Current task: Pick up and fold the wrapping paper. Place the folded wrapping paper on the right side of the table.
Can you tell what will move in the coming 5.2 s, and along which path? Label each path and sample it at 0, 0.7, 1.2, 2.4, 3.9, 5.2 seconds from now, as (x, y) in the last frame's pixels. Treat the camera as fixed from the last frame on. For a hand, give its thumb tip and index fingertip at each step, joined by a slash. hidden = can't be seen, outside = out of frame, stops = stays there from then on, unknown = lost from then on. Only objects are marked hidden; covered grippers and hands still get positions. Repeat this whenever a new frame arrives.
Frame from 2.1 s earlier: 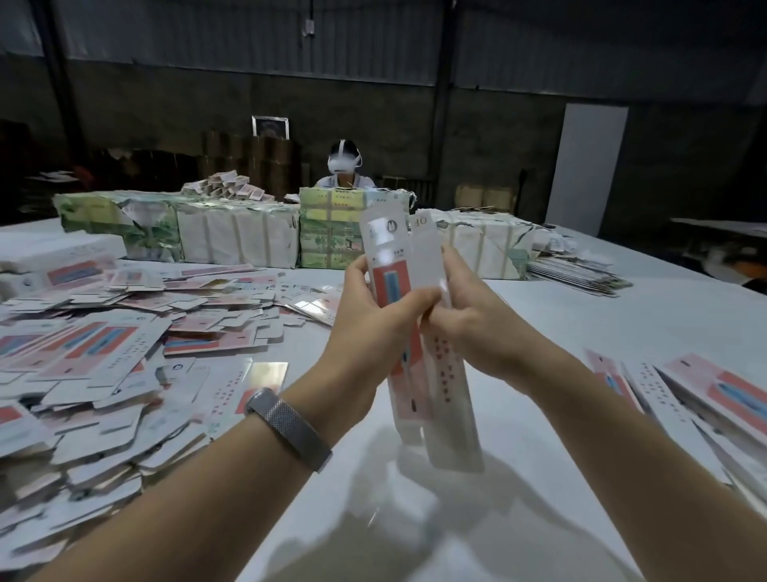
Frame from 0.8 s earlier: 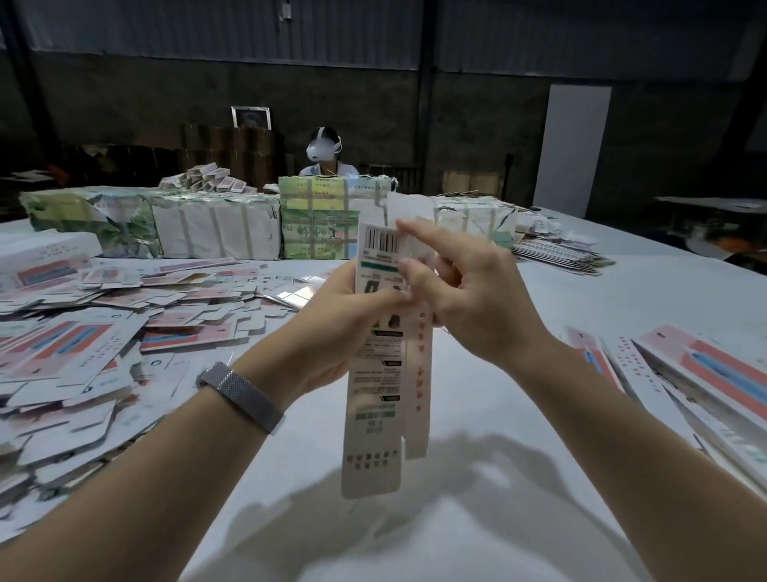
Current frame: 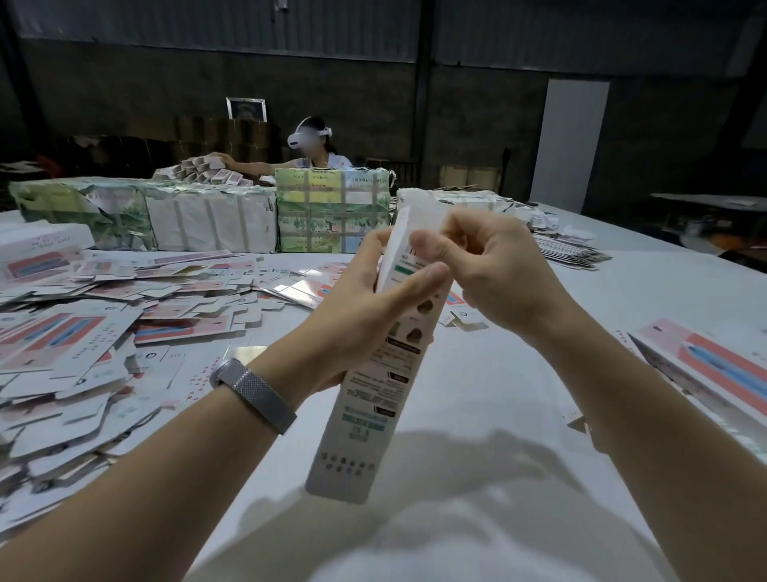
white and pink toothbrush carton: (383, 348) (422, 355) (431, 361) (425, 369) (408, 380) (484, 347)
left hand: (443, 274)/(423, 238) (415, 241)/(417, 224) (419, 243)/(426, 232) (440, 261)/(423, 203) (434, 258)/(421, 211) (426, 216)/(488, 215)
right hand: (414, 230)/(444, 260) (430, 226)/(425, 239) (429, 234)/(435, 225) (437, 226)/(415, 224) (431, 233)/(410, 222) (404, 267)/(425, 196)

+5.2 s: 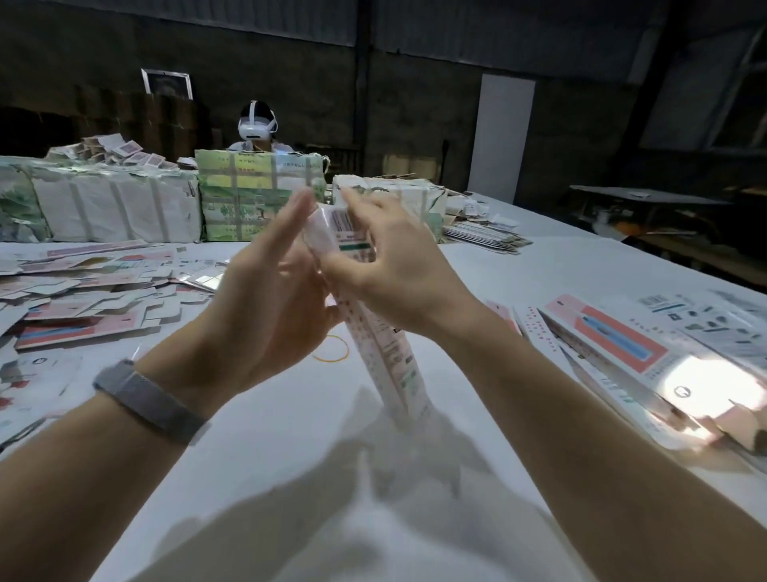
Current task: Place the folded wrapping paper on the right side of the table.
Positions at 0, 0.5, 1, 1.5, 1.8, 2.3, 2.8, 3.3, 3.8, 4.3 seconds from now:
white and pink toothbrush carton: (374, 322) (755, 317) (607, 280) stops
white and pink toothbrush carton: hidden hidden hidden hidden hidden (16, 402) (151, 240) (247, 239) (296, 282) (270, 302)
right hand: (316, 250)/(338, 179) (639, 271)/(640, 270) (481, 233)/(482, 241) (143, 303)/(160, 315) (138, 324)/(143, 343) (153, 323)/(158, 340) (190, 258)/(193, 271) (258, 178)/(270, 174) (298, 185)/(304, 162) (287, 193)/(291, 166)

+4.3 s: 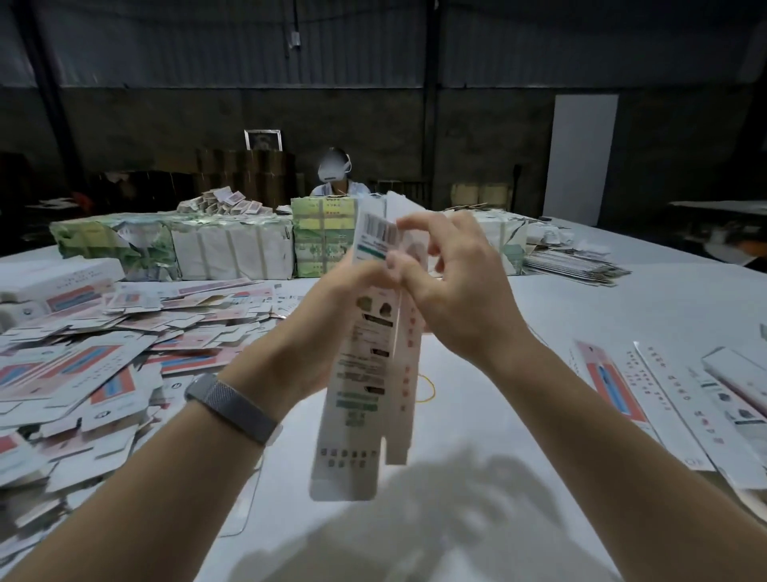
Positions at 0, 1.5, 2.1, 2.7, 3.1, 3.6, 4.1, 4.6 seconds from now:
white and pink toothbrush carton: (374, 348) (395, 358) (401, 388) (400, 407) (395, 407) (388, 411) (380, 411) (381, 408)
left hand: (401, 268)/(421, 270) (398, 268)/(384, 218) (395, 273)/(387, 231) (399, 280)/(407, 255) (398, 281)/(384, 238) (414, 299)/(397, 238) (395, 278)/(390, 227) (387, 266)/(399, 248)
right hand: (391, 246)/(393, 221) (397, 238)/(394, 250) (397, 250)/(424, 195) (402, 246)/(397, 255) (398, 256)/(381, 261) (410, 253)/(400, 267) (404, 255)/(389, 250) (396, 254)/(379, 250)

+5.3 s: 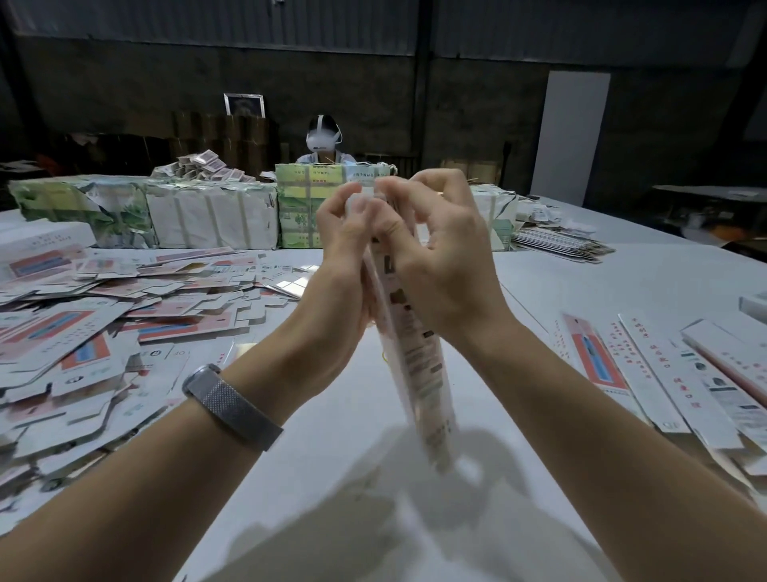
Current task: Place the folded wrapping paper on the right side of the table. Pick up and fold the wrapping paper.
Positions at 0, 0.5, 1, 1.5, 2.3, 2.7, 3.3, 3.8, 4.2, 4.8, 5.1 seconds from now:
white and pink toothbrush carton: (410, 330) (599, 299) outside outside hidden hidden hidden hidden hidden hidden hidden
white and pink toothbrush carton: hidden hidden hidden hidden hidden hidden (330, 309) (369, 332) (344, 329) (364, 322) (360, 343)
left hand: (370, 194)/(384, 185) (399, 236)/(428, 211) unknown
right hand: (374, 196)/(379, 171) (508, 224)/(515, 190) outside (484, 265)/(499, 289) (328, 287)/(332, 308) (330, 280)/(334, 303) (362, 229)/(362, 225) (371, 233)/(369, 189) (339, 233)/(355, 185) (380, 223)/(366, 193) (364, 207)/(381, 232)

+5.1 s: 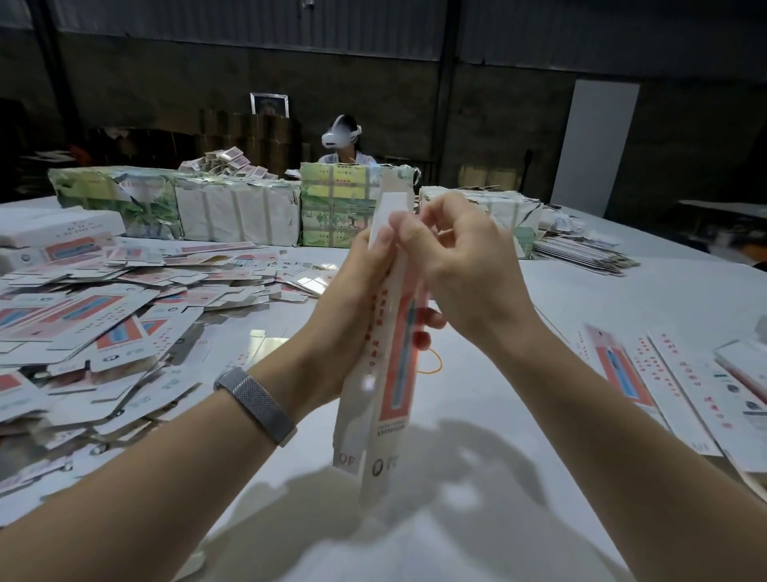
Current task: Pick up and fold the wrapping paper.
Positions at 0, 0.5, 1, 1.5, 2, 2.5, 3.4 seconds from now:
white and pink toothbrush carton: (386, 342) (398, 338) (400, 341) (408, 346) (411, 360) (400, 372) (369, 379)
left hand: (396, 227)/(415, 252) (395, 218)/(403, 212) (393, 232)/(382, 195) (406, 232)/(389, 212) (406, 227)/(399, 214) (412, 239)/(397, 197) (413, 255)/(408, 189)
right hand: (398, 206)/(412, 232) (403, 199)/(425, 191) (433, 210)/(403, 194) (420, 214)/(397, 221) (424, 220)/(427, 180) (422, 207)/(405, 223) (425, 231)/(396, 224)

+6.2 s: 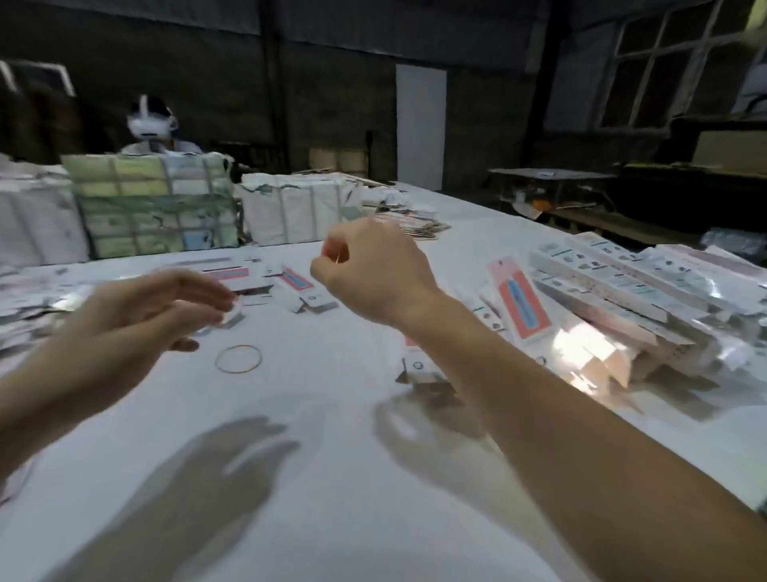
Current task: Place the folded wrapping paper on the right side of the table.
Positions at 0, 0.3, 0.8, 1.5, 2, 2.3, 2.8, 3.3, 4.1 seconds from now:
white and pink toothbrush carton: hidden hidden hidden (145, 336) (119, 356) (115, 374) (120, 370) (137, 355) (155, 370)
left hand: (228, 300)/(244, 290) (57, 359)/(78, 337) outside (104, 258)/(103, 215) (26, 213)/(148, 239) (60, 225)/(175, 261) (104, 227)/(150, 243) (73, 232)/(84, 189) (103, 239)/(122, 217)
right hand: (303, 261)/(313, 274) (85, 303)/(109, 322) (31, 334)/(54, 350) (136, 231)/(166, 185) (95, 235)/(100, 193) (75, 238)/(122, 236) (104, 214)/(166, 242) (106, 214)/(139, 176) (141, 234)/(158, 191)

